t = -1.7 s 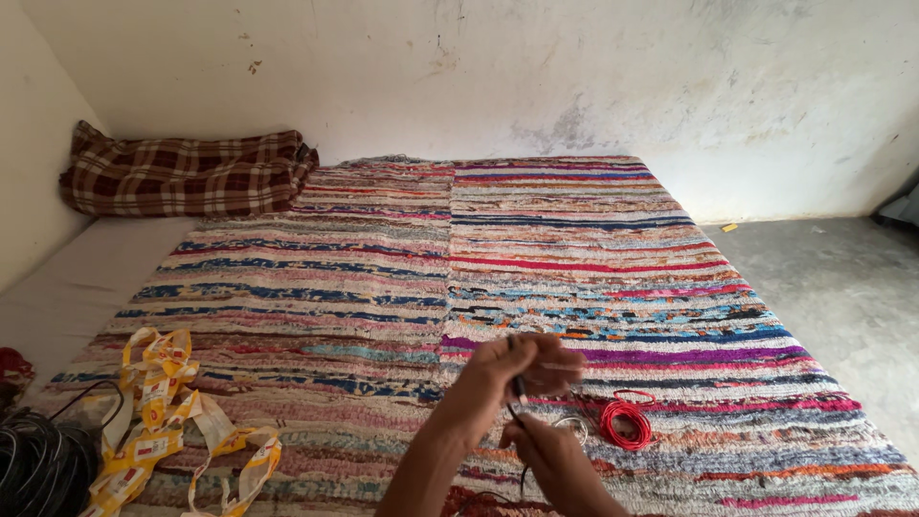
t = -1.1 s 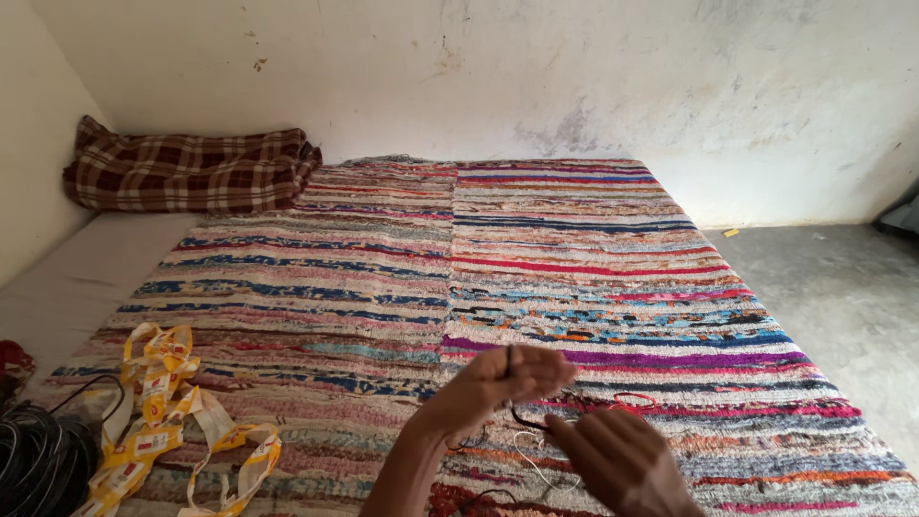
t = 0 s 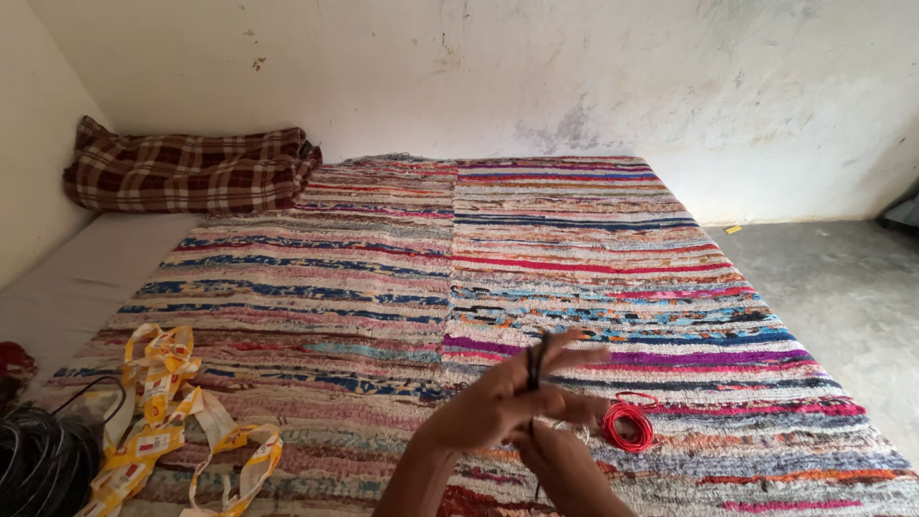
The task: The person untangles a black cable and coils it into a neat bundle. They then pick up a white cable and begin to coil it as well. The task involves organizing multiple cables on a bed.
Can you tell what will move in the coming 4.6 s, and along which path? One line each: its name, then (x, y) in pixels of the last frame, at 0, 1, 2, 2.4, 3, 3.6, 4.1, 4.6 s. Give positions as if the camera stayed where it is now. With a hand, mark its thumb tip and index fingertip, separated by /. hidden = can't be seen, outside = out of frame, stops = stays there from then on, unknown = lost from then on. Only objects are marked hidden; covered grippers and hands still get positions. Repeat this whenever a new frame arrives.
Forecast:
thick black cable: (534, 369) (562, 426) (500, 354) (543, 400) (540, 403) (483, 336) (538, 406) (545, 415)
left hand: (562, 396)/(578, 330) (564, 413)/(597, 407) (519, 359)/(516, 317) (552, 412)/(562, 383) (535, 408)/(571, 389) (494, 346)/(483, 299) (542, 412)/(558, 387) (546, 430)/(580, 399)
right hand: (515, 443)/(514, 439) (591, 386)/(594, 380) (519, 454)/(523, 437) (574, 410)/(586, 406) (575, 392)/(561, 384) (530, 465)/(529, 453) (597, 399)/(608, 390) (587, 394)/(577, 388)

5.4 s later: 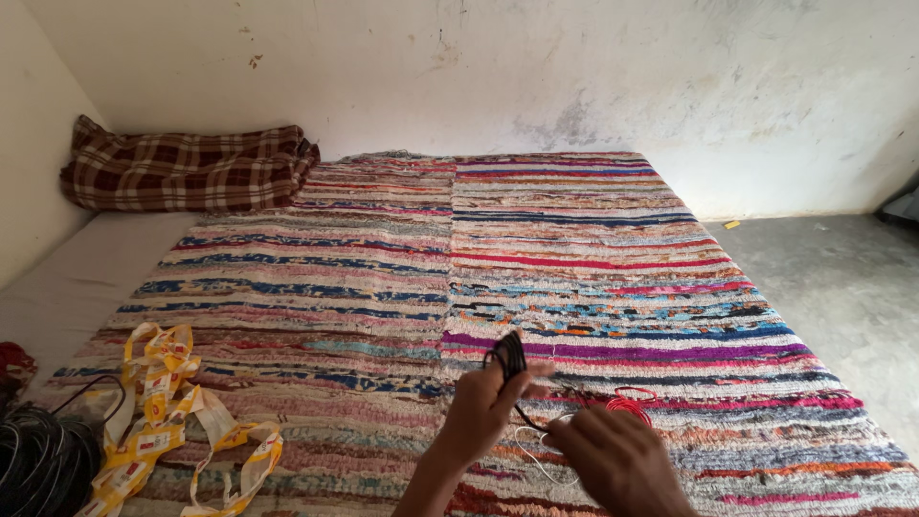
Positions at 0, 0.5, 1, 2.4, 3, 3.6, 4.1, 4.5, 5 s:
thick black cable: (511, 360) (563, 403) (560, 403) (556, 429) (535, 432) (519, 428) (573, 407) (558, 399) (536, 391)
left hand: (523, 372)/(538, 370) (569, 423)/(586, 420) (561, 418)/(567, 430) (484, 351)/(511, 367) (529, 338)/(557, 357) (540, 341)/(567, 346) (553, 359)/(597, 382) (537, 337)/(611, 374) (548, 350)/(576, 352)
right hand: (550, 441)/(550, 433) (595, 395)/(593, 381) (590, 390)/(554, 365) (574, 430)/(567, 416) (540, 452)/(556, 395) (548, 432)/(547, 420) (574, 358)/(555, 363) (559, 358)/(550, 344) (528, 412)/(526, 413)

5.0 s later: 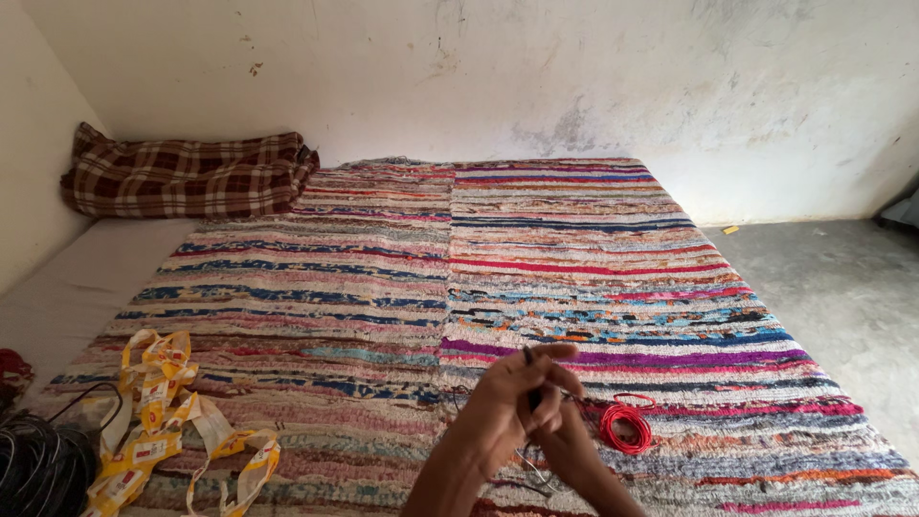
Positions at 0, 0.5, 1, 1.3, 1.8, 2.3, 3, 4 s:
thick black cable: (533, 395) (499, 388) (564, 429) (561, 432) (551, 418) (516, 376) (509, 389) (587, 437)
left hand: (543, 354)/(571, 356) (504, 334)/(535, 334) (564, 425)/(581, 463) (563, 473)/(612, 445) (556, 437)/(567, 432) (523, 365)/(534, 371) (500, 356)/(517, 355) (567, 447)/(581, 460)
right hand: (525, 416)/(523, 417) (534, 443)/(536, 431) (573, 428)/(595, 408) (581, 416)/(574, 393) (571, 424)/(565, 413) (557, 430)/(555, 410) (532, 467)/(526, 447) (580, 434)/(592, 413)

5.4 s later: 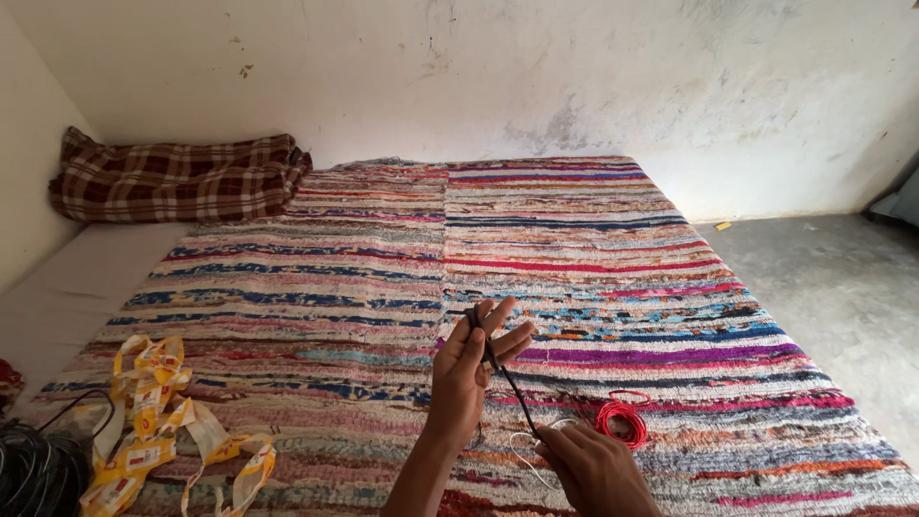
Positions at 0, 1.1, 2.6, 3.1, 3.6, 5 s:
thick black cable: (488, 349) (568, 425) (557, 415) (533, 389) (489, 356) (495, 347)
left hand: (476, 329)/(492, 300) (560, 437)/(593, 429) (556, 434)/(573, 424) (539, 408)/(557, 376) (501, 367)/(505, 341) (505, 360)/(507, 329)
right hand: (541, 452)/(539, 436) (591, 378)/(584, 370) (582, 410)/(595, 395) (559, 409)/(545, 415) (516, 456)/(507, 448) (520, 419)/(518, 398)

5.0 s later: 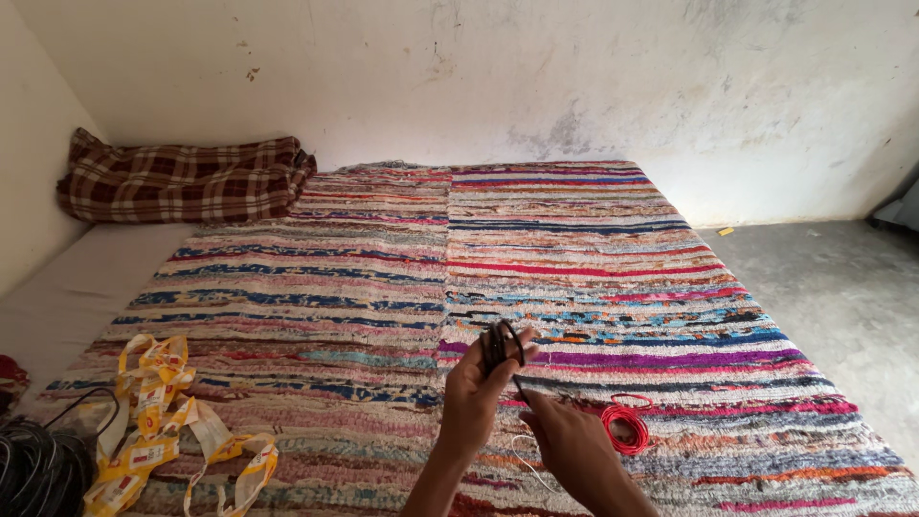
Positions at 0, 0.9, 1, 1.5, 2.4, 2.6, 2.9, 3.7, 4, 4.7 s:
thick black cable: (500, 348) (505, 356) (513, 358) (549, 426) (490, 375) (496, 376) (525, 394) (536, 394) (530, 404) (539, 404)
left hand: (510, 360)/(512, 330) (503, 366)/(513, 335) (519, 377)/(520, 345) (561, 440)/(565, 427) (502, 372)/(505, 366) (509, 384)/(510, 384) (525, 399)/(537, 401) (521, 379)/(544, 399) (507, 373)/(532, 405) (537, 403)/(535, 383)
right hand: (524, 420)/(522, 399) (543, 424)/(539, 408) (549, 423)/(537, 407) (587, 386)/(607, 382) (518, 442)/(513, 414) (524, 428)/(516, 420) (543, 392)/(544, 383) (549, 405)/(535, 364) (539, 412)/(529, 380) (552, 404)/(544, 386)

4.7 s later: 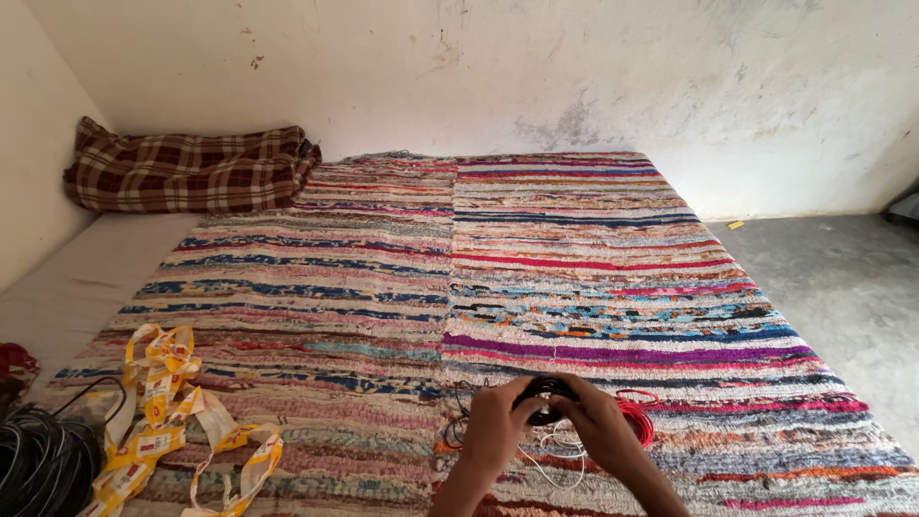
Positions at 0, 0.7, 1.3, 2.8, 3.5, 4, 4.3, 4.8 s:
thick black cable: (544, 401) (555, 383) (557, 359) (559, 421) (556, 410) (548, 398) (546, 392) (546, 385)
left hand: (542, 399)/(540, 379) (544, 386)/(548, 366) (547, 354)/(543, 326) (549, 427)/(533, 388) (553, 449)/(549, 410) (522, 452)/(572, 413) (517, 451)/(563, 406) (522, 442)/(546, 401)
right hand: (557, 400)/(548, 383) (574, 385)/(566, 371) (582, 358)/(570, 351) (578, 416)/(581, 415) (569, 412)/(574, 401) (579, 416)/(562, 372) (568, 414)/(559, 378) (562, 427)/(561, 410)

